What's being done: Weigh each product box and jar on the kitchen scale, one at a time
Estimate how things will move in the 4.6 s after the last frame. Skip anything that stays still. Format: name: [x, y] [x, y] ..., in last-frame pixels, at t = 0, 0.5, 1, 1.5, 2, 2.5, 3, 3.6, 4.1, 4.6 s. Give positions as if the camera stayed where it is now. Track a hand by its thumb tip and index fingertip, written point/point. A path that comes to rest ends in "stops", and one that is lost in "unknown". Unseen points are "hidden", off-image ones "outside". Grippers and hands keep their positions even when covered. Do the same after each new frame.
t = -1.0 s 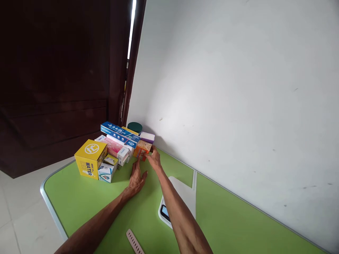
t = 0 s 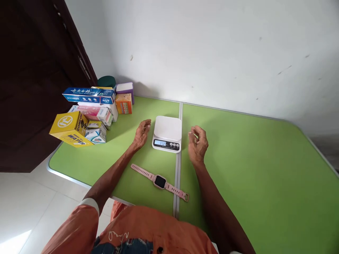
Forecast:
small white and blue soap box: [95, 136] [95, 136] [95, 136] [98, 138] [149, 123] [175, 119] stops
left hand: [150, 125]/[151, 122] [150, 134]/[150, 131] [98, 145]/[88, 143] [102, 147]/[94, 143] [145, 129]/[143, 122] [168, 124]/[168, 117] [166, 122]/[165, 113] [149, 114]/[154, 113] stops
right hand: [189, 131]/[192, 126] [184, 134]/[188, 128] [104, 142]/[108, 128] [101, 143]/[102, 137] [147, 128]/[150, 122] [174, 124]/[176, 119] [183, 124]/[181, 118] [194, 125]/[185, 123] [194, 126]/[184, 123] [194, 125]/[188, 121]

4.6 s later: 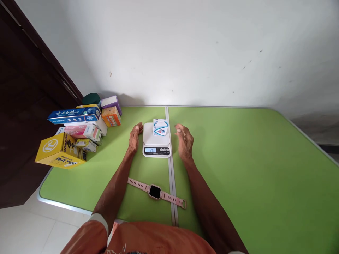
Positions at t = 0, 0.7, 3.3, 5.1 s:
small white and blue soap box: [160, 128] [196, 111] hidden [241, 102]
large yellow WATER box: [60, 151] [60, 151] [60, 151] [139, 127]
left hand: [137, 126]/[142, 123] [138, 126]/[143, 126] [121, 156]/[118, 151] [146, 145]/[134, 121]
right hand: [178, 129]/[174, 125] [194, 112]/[197, 111] unknown

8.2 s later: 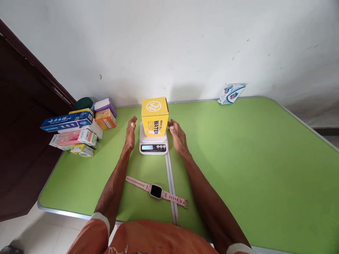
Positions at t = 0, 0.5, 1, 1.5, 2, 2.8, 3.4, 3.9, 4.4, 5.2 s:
large yellow WATER box: [155, 116] [155, 116] [152, 114] [209, 97] [223, 96] [221, 93] [225, 98] stops
small yellow and white soap box: [83, 150] [83, 150] [83, 150] [83, 150] [83, 150] [83, 150] [83, 150] [83, 150] [84, 153] [149, 122]
left hand: [131, 122]/[137, 117] [146, 125]/[139, 106] [153, 125]/[148, 105] [212, 107]/[207, 85] [233, 100]/[223, 82] [226, 107]/[214, 87] [154, 152]/[151, 152] [62, 152]/[58, 154] [67, 154]/[79, 153] [149, 127]/[145, 121]

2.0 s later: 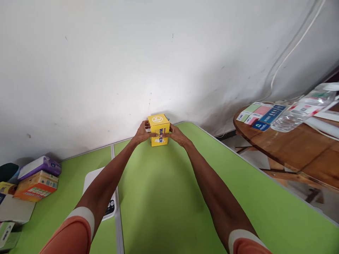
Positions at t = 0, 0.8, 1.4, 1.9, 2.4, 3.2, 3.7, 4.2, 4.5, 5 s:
small yellow and white soap box: outside outside outside outside outside [86, 180] [95, 172] stops
left hand: [160, 136]/[151, 122] [157, 143]/[146, 127] [78, 233]/[84, 228] outside outside [80, 191]/[82, 179] [92, 180]/[93, 167] [62, 185]/[81, 174] [65, 186]/[83, 175] [67, 187]/[84, 176]
right hand: [159, 135]/[159, 125] [159, 136]/[163, 126] [82, 208]/[87, 198] outside outside [84, 187]/[89, 178] [91, 180]/[98, 169] [112, 170]/[114, 167] [113, 171]/[114, 169] [114, 171]/[114, 171]

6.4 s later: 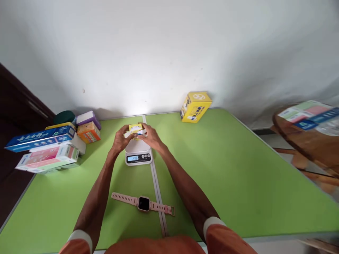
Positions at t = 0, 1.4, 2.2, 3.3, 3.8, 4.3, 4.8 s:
small yellow and white soap box: [136, 131] [214, 110] [209, 106] [212, 107] [209, 107] [212, 108] [210, 112]
left hand: [138, 134]/[134, 128] [220, 122]/[218, 110] [209, 126]/[212, 112] [198, 121]/[197, 115] [191, 116]/[185, 116] [195, 121]/[189, 118] [176, 160]/[174, 162]
right hand: [137, 136]/[137, 125] [213, 111]/[214, 109] [206, 109]/[205, 100] [210, 109]/[209, 99] [207, 111]/[209, 107] [213, 112]/[217, 105] [159, 145]/[159, 143]

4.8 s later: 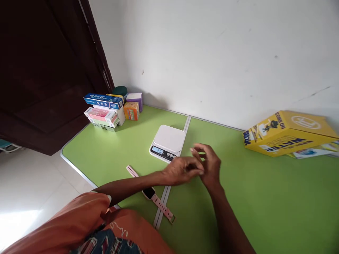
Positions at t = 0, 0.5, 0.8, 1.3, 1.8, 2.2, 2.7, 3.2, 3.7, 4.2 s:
long blue toothpaste box: [103, 101] [103, 101] [103, 101] [103, 101] [105, 102] [105, 97] [167, 126] [172, 133] stops
left hand: [205, 175]/[200, 175] [146, 140]/[145, 143] [112, 126]/[112, 127] [118, 128]/[120, 127] [92, 93]/[87, 94] [95, 88]/[92, 88] [153, 121]/[148, 115] [156, 125]/[153, 121] [151, 124]/[153, 122] [150, 124]/[151, 122]
right hand: [192, 150]/[192, 148] [155, 140]/[155, 141] [126, 139]/[126, 139] [109, 105]/[112, 95] [111, 108]/[116, 100] [118, 108]/[120, 97] [179, 139]/[182, 126] [181, 142]/[191, 132] [197, 139]/[193, 139] [198, 139]/[193, 139]

